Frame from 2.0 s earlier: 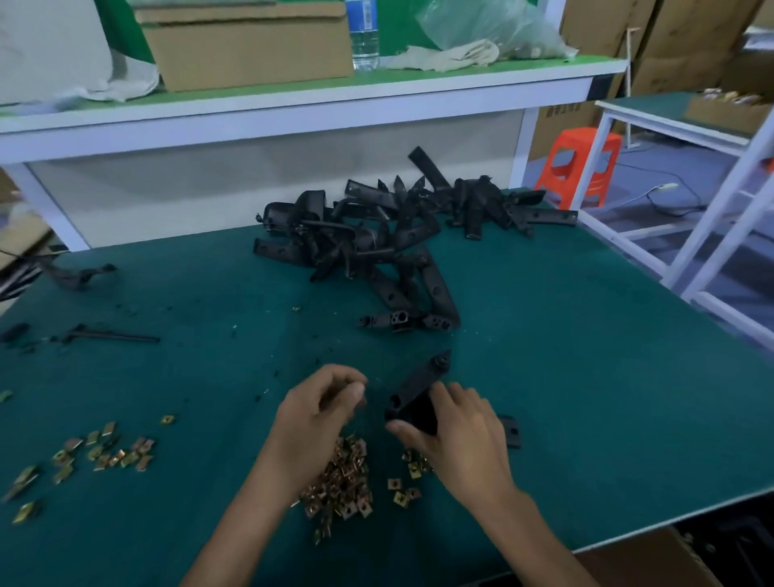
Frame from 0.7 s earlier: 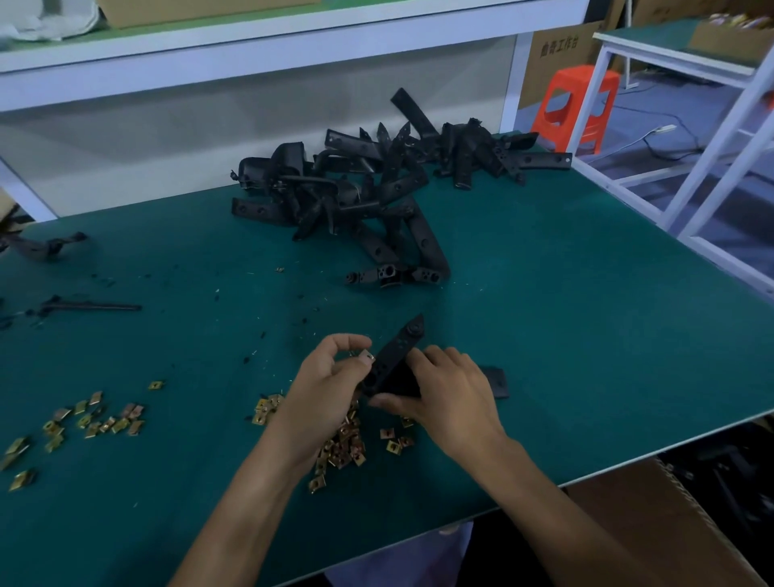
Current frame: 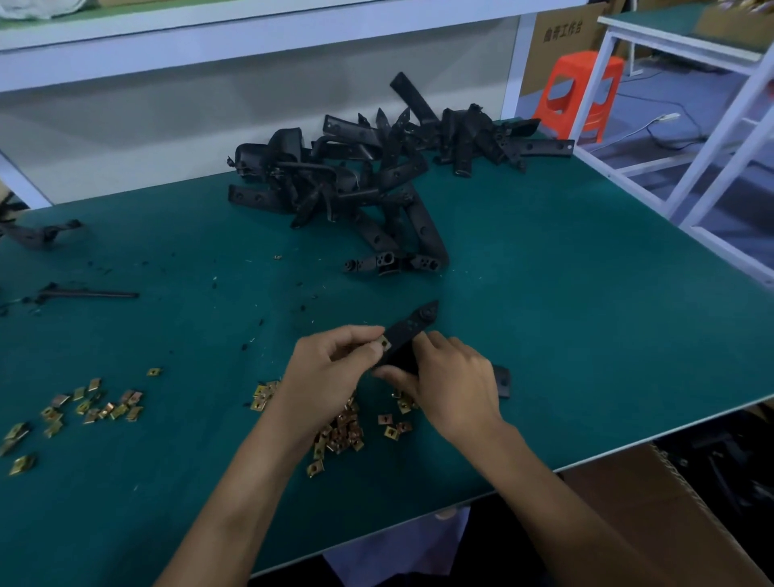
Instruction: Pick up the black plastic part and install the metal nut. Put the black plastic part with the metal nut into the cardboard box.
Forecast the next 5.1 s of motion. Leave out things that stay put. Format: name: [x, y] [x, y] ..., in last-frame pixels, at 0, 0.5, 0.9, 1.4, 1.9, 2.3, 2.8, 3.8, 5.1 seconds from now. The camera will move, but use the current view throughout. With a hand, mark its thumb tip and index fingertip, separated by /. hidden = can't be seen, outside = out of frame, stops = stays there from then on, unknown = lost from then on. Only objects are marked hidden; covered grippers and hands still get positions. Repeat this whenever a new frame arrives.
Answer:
black plastic handle part: [405, 346] [431, 326] [422, 332] [397, 359] [396, 364] [399, 348] [407, 343] outside hidden
brass clip nut: [385, 344] [415, 314] [406, 320] [371, 365] [371, 373] [377, 364] [384, 354] outside hidden
brass clip nut: hidden hidden hidden hidden [390, 332] [405, 342] [412, 329] outside hidden
left hand: [375, 341]/[388, 327] [399, 383]/[407, 363] [377, 366]/[377, 362] [381, 322]/[389, 311] [389, 331]/[396, 323] [409, 356]/[408, 324] [415, 363]/[409, 305] [450, 384]/[442, 359] [332, 403]/[339, 380]
right hand: [376, 362]/[419, 357] [407, 328]/[441, 350] [399, 338]/[434, 349] [369, 373]/[414, 367] [364, 383]/[408, 368] [393, 370]/[412, 366] [405, 362]/[423, 365] outside [396, 272]/[380, 244]

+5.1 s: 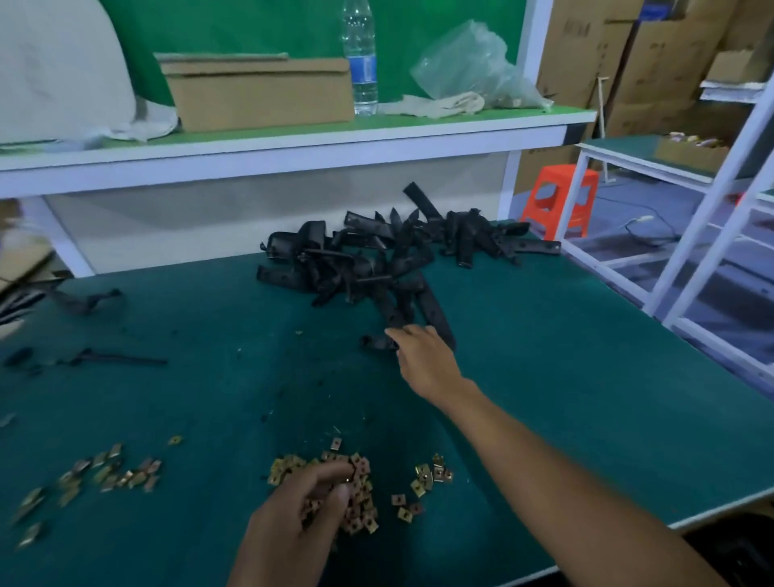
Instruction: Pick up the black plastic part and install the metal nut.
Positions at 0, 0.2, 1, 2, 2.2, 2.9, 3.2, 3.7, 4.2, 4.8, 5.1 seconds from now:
black plastic handle part: [389, 336] [377, 319] [434, 399] [442, 397] [442, 398] [435, 405] [429, 411] [426, 414] [426, 421] [433, 405] [433, 408]
left hand: [350, 475]/[358, 452] [336, 464]/[344, 452] [398, 416]/[410, 418] [413, 470]/[393, 479] [412, 464]/[396, 471] [377, 408]/[379, 401] [402, 395]/[411, 387] [399, 397]/[407, 390] [403, 407]/[407, 408] [422, 414]/[413, 374] [418, 415]/[406, 395]
right hand: [405, 349]/[391, 323] [389, 336]/[386, 315] [440, 460]/[442, 423] [435, 430]/[453, 420] [434, 432]/[453, 418] [429, 437]/[445, 424] [422, 439]/[440, 424] [424, 445]/[439, 423] [422, 443]/[437, 424] [423, 433]/[442, 412] [422, 433]/[443, 417]

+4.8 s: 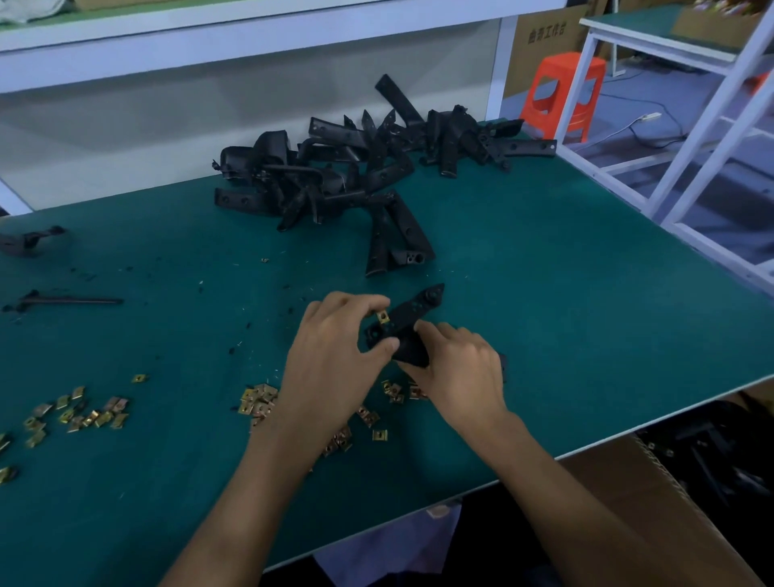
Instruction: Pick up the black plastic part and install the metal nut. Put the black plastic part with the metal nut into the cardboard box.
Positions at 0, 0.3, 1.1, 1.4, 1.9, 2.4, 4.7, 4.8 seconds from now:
black plastic handle part: [406, 327] [407, 330] [408, 328] [400, 336] [387, 351] [386, 354] hidden hidden
brass clip nut: [383, 317] [385, 323] [391, 321] [383, 333] [368, 355] [364, 363] hidden hidden
brass clip nut: [380, 434] [380, 434] [383, 437] [353, 360] hidden hidden hidden hidden
left hand: [395, 338]/[384, 296] [392, 339]/[378, 319] [380, 451]/[377, 447] [349, 365]/[356, 349] [368, 304]/[388, 302] [381, 316]/[386, 295] [373, 381]/[375, 367] [372, 376]/[379, 361]
right hand: [401, 356]/[421, 334] [401, 356]/[422, 339] [399, 356]/[423, 335] [404, 367]/[419, 339] [391, 374]/[407, 347] [387, 375]/[405, 350] outside [731, 361]/[739, 355]

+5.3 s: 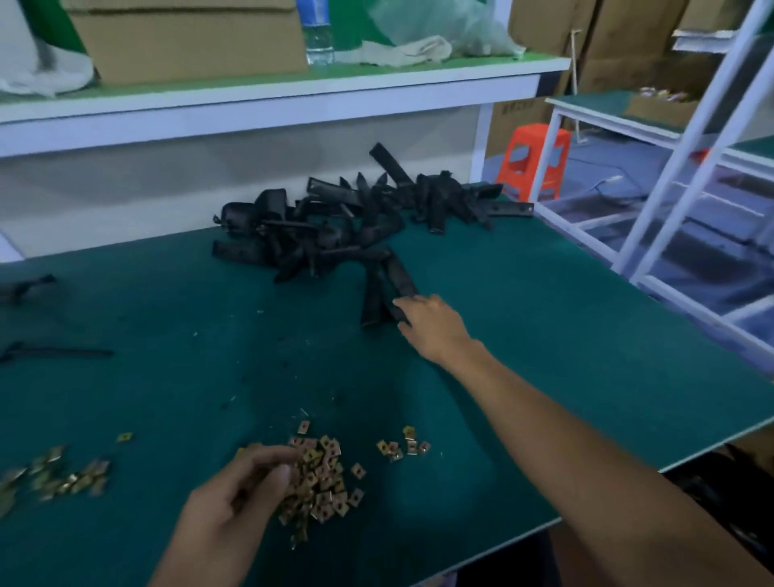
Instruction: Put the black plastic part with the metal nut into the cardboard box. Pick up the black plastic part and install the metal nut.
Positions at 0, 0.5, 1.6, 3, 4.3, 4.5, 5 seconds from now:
black plastic handle part: [403, 286] [441, 366] [423, 380] [417, 390] [395, 416] [395, 417] [401, 389]
left hand: [285, 471]/[304, 463] [433, 479]/[410, 409] [419, 443]/[417, 437] [375, 401]/[382, 401] [386, 421]/[371, 441] [390, 423]/[375, 445] [390, 406]/[380, 378]
right hand: [406, 323]/[401, 303] [423, 387]/[432, 333] [431, 380]/[448, 421] [422, 389]/[441, 425] [381, 431]/[418, 433] [381, 431]/[424, 436] [403, 394]/[428, 419]

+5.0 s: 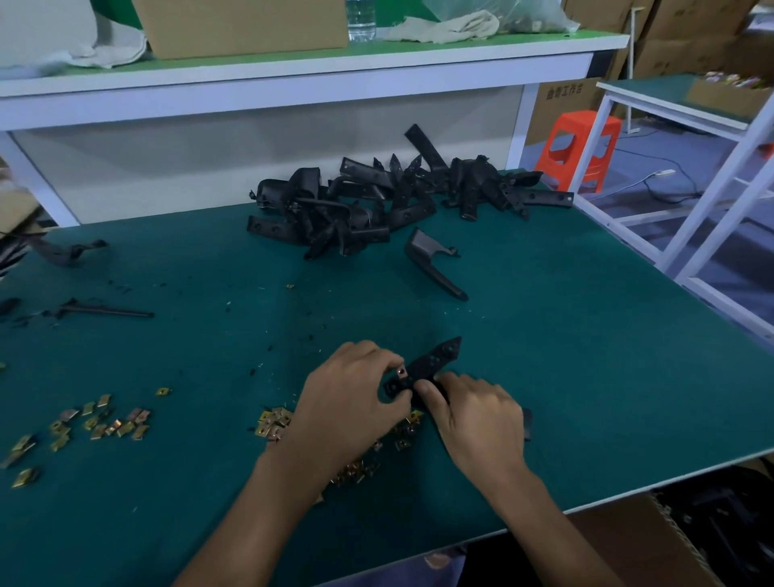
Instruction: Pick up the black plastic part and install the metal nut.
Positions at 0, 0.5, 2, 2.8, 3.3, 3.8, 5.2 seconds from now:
black plastic handle part: [423, 370] [455, 356] [417, 390] [409, 401] [402, 411] [403, 414] outside
brass clip nut: [402, 373] [441, 353] [396, 400] [388, 416] [384, 426] [381, 431] outside
left hand: [412, 385]/[403, 357] [406, 376]/[409, 363] [396, 346]/[405, 347] [416, 366]/[409, 385] [409, 379]/[399, 396] [417, 395]/[392, 410] [638, 523]/[671, 512]
right hand: [425, 375]/[448, 402] [461, 361]/[465, 392] [415, 388]/[443, 408] [405, 403]/[437, 418] [398, 415]/[429, 420] [396, 419]/[427, 425] outside

